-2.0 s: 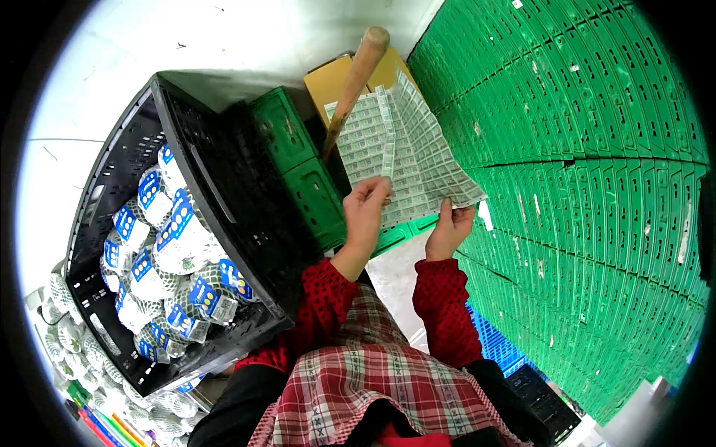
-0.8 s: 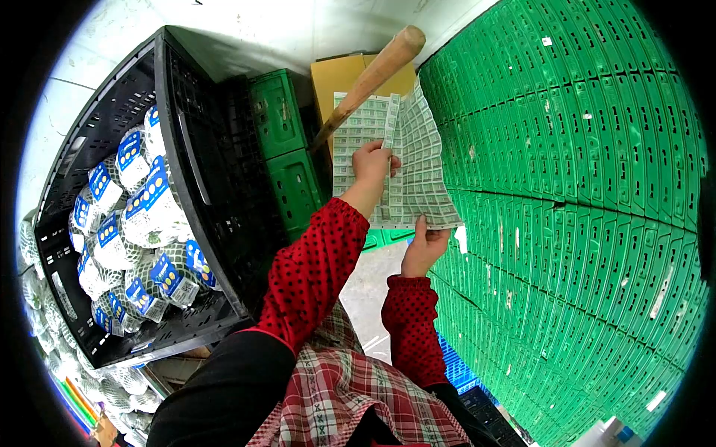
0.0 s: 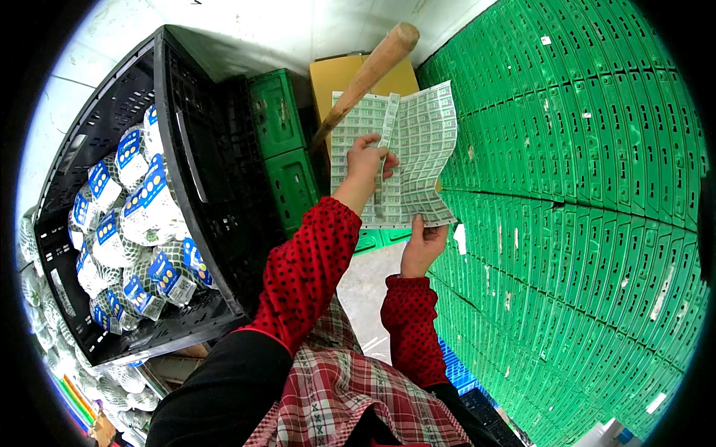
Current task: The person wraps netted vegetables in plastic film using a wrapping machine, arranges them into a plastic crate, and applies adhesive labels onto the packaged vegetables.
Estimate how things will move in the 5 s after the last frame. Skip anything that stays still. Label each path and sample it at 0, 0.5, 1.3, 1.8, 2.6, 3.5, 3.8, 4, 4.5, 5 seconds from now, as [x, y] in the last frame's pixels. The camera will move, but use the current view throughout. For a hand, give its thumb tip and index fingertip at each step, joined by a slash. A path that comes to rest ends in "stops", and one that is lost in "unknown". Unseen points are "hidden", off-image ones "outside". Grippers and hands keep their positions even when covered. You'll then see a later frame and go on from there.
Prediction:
large sheet of green stickers: [401, 160] [400, 158] [288, 176] [288, 176] [288, 176] [288, 176] [288, 176] [288, 176] [288, 176] hidden
narrow sticker strip: [383, 152] [381, 154] [97, 329] [81, 372] [98, 380] [99, 377] [98, 381] [105, 384] [103, 403] [78, 345]
left hand: [386, 153]/[376, 136] [387, 154]/[373, 133] [118, 372]/[103, 335] [83, 382]/[76, 365] unknown
right hand: [418, 216]/[430, 207] [417, 215]/[429, 206] [188, 316]/[182, 279] [83, 378]/[88, 375] [99, 386]/[101, 378] [94, 374]/[90, 368] [96, 383]/[92, 380] [103, 380]/[101, 377] [88, 386]/[89, 386] [69, 253]/[71, 251]

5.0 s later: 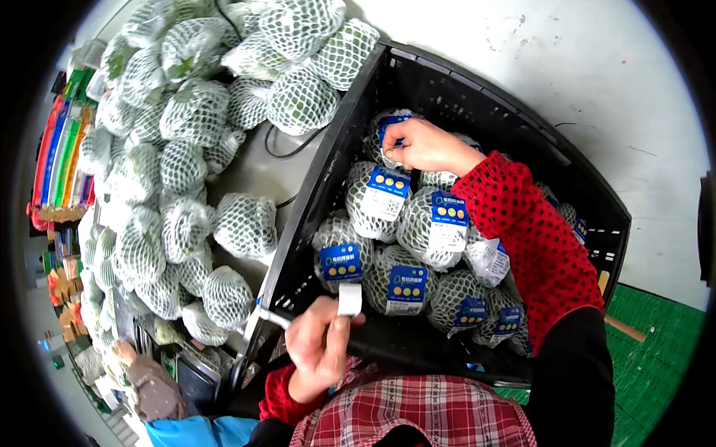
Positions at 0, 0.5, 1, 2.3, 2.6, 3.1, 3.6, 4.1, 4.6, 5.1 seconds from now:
narrow sticker strip: [349, 302] [365, 297] [347, 262] [355, 286] [339, 284] [369, 278] [385, 274] [392, 284] [384, 274] [374, 280]
left hand: [339, 313]/[346, 312] [351, 303]/[361, 300] [339, 274]/[353, 277] [361, 267]/[358, 269] [341, 253]/[342, 256] [381, 280]/[374, 272] [392, 279]/[383, 272] [400, 288]/[389, 275] [393, 283]/[384, 277] [390, 286]/[381, 277]
right hand: [392, 154]/[391, 153] [387, 154]/[382, 158] [382, 157]/[383, 155] [385, 108]/[392, 115] [391, 119]/[406, 114] [390, 268]/[382, 261] [402, 274]/[399, 259] [406, 289]/[411, 276] [466, 146]/[467, 152] [396, 277]/[391, 260]

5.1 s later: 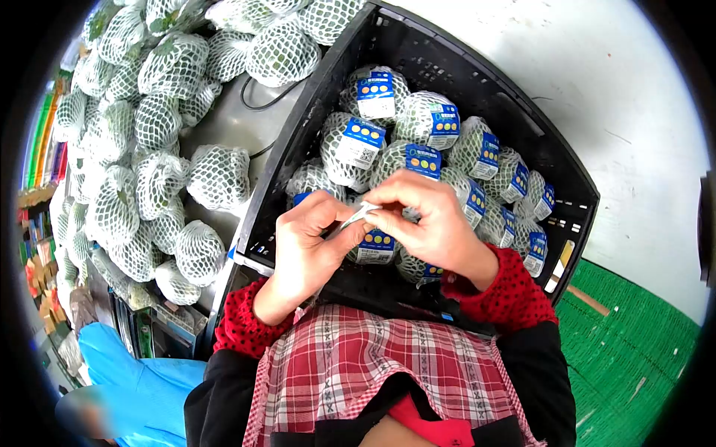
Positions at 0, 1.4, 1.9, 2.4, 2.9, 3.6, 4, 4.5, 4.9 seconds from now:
narrow sticker strip: [351, 220] [349, 257] [295, 289] [275, 302] [329, 335] [326, 315] [351, 325] [407, 329] [407, 311]
small green sticker: hidden hidden [309, 270] [302, 199] stops
left hand: [366, 227]/[358, 217] [355, 262]/[349, 245] [310, 306]/[295, 303] [292, 311]/[277, 308] [342, 339]/[332, 337] [342, 330]/[330, 327] [360, 337]/[365, 332] [397, 332]/[408, 331] [407, 321]/[405, 320]
right hand: [373, 218]/[369, 200] [364, 257]/[363, 246] [320, 272]/[324, 266] [286, 260]/[289, 250] [351, 342]/[349, 336] [381, 222]/[391, 221] [373, 341]/[374, 333] [411, 338]/[417, 331] [459, 256]/[459, 258]

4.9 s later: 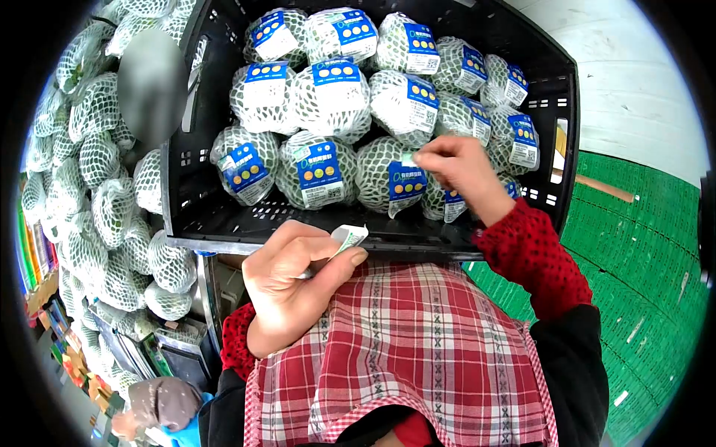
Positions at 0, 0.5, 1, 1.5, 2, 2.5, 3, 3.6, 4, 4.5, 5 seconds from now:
narrow sticker strip: [346, 239] [333, 205] [372, 189] [373, 112] [386, 127] [373, 96] [369, 82] [397, 110] [400, 112] [335, 183] hidden
small green sticker: hidden hidden hidden [413, 71] [435, 37] hidden hidden hidden hidden hidden hidden
small green sticker: hidden hidden hidden hidden hidden hidden [383, 84] [418, 96] [470, 45] hidden hidden
left hand: [354, 254]/[344, 253] [351, 225]/[338, 216] [364, 205]/[363, 194] [382, 134]/[371, 127] [386, 146]/[382, 130] [375, 108]/[368, 119] [384, 97]/[372, 93] [404, 131]/[395, 118] [403, 126]/[396, 115] [369, 104]/[362, 85] [296, 275]/[289, 270]
right hand: [417, 158]/[421, 164] [365, 215]/[357, 198] [398, 188]/[400, 171] [415, 72]/[423, 73] [404, 131]/[401, 112] [411, 15]/[415, 20] [402, 79]/[388, 72] [432, 106]/[427, 97] [477, 42]/[477, 51] [464, 46]/[476, 46] [544, 328]/[543, 332]

